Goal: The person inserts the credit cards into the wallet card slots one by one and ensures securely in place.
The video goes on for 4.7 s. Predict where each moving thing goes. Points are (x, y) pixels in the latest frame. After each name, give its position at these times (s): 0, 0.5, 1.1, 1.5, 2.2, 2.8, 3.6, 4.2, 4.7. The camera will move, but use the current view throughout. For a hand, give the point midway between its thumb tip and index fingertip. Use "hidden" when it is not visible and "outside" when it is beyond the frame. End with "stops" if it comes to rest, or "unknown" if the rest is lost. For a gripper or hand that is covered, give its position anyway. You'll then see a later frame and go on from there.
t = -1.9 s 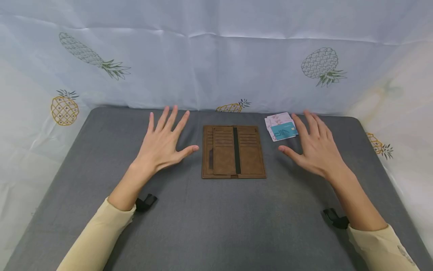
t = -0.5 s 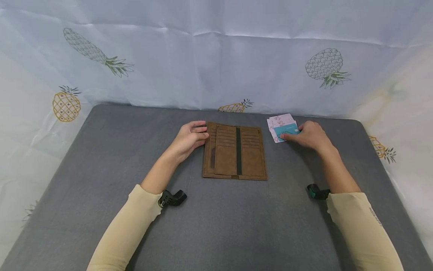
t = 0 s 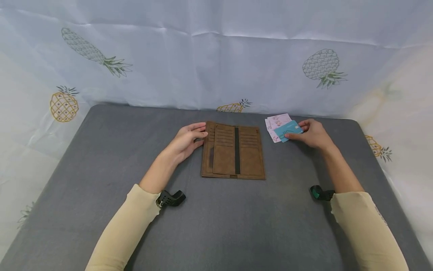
blue credit card: (289, 131) (290, 127) (266, 120) (253, 129) (251, 138) (250, 141) (248, 146) stops
right hand: (296, 130) (300, 120) (275, 112) (264, 120) (258, 130) (257, 136) (254, 145) (262, 138) (288, 131)

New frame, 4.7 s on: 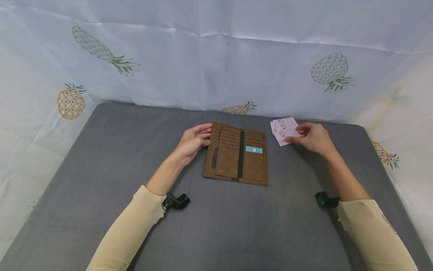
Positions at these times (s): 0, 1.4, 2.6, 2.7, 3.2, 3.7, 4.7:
pink floral card: (289, 131) (294, 131) (250, 124) (247, 125) (236, 130) (231, 136) (229, 142)
right hand: (293, 135) (304, 126) (257, 117) (254, 117) (243, 122) (237, 127) (233, 138)

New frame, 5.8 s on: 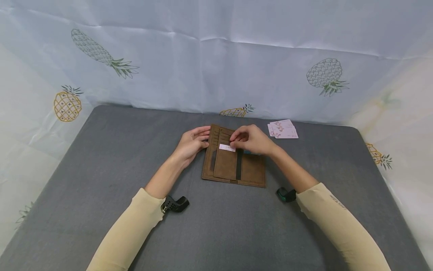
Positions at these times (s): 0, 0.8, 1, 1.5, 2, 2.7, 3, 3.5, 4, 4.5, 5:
pink floral card: (285, 129) (285, 129) (285, 129) (284, 129) (286, 130) (282, 128) (271, 126) (259, 132) (256, 137) (254, 139) (253, 139)
right hand: (231, 144) (274, 125) (283, 124) (289, 130) (292, 130) (288, 120) (278, 118) (263, 123) (258, 129) (256, 132) (255, 134)

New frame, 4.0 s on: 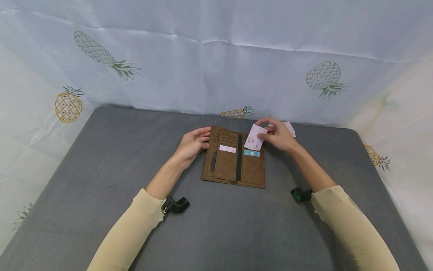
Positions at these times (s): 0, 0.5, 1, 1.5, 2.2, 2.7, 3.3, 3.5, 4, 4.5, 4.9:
pink floral card: (256, 138) (254, 140) (253, 140) (253, 144) (252, 146) stops
right hand: (258, 130) (256, 133) (255, 135) (254, 142) (255, 146) (255, 148) (264, 132) (277, 123) (287, 125) (288, 124) (288, 119)

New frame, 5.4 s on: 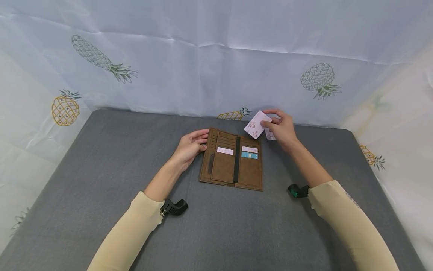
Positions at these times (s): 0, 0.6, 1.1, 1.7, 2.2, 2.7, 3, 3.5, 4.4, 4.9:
pink floral card: (257, 125) (236, 131) (231, 135) (229, 137) (226, 141) (226, 144) stops
right hand: (263, 117) (240, 124) (235, 128) (232, 131) (227, 140) (227, 145) (227, 145) (238, 134) (280, 129) (280, 132)

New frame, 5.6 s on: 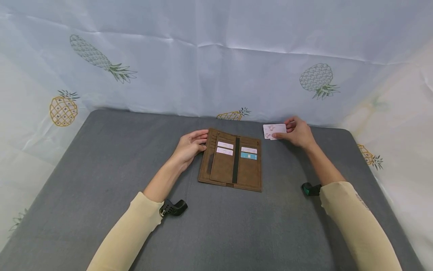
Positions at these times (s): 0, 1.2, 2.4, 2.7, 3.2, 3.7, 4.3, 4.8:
pink floral card: (275, 131) (259, 131) (250, 136) (250, 138) (249, 143) stops
right hand: (282, 130) (265, 124) (256, 133) (255, 135) (254, 144) (254, 146) (271, 131) (286, 131)

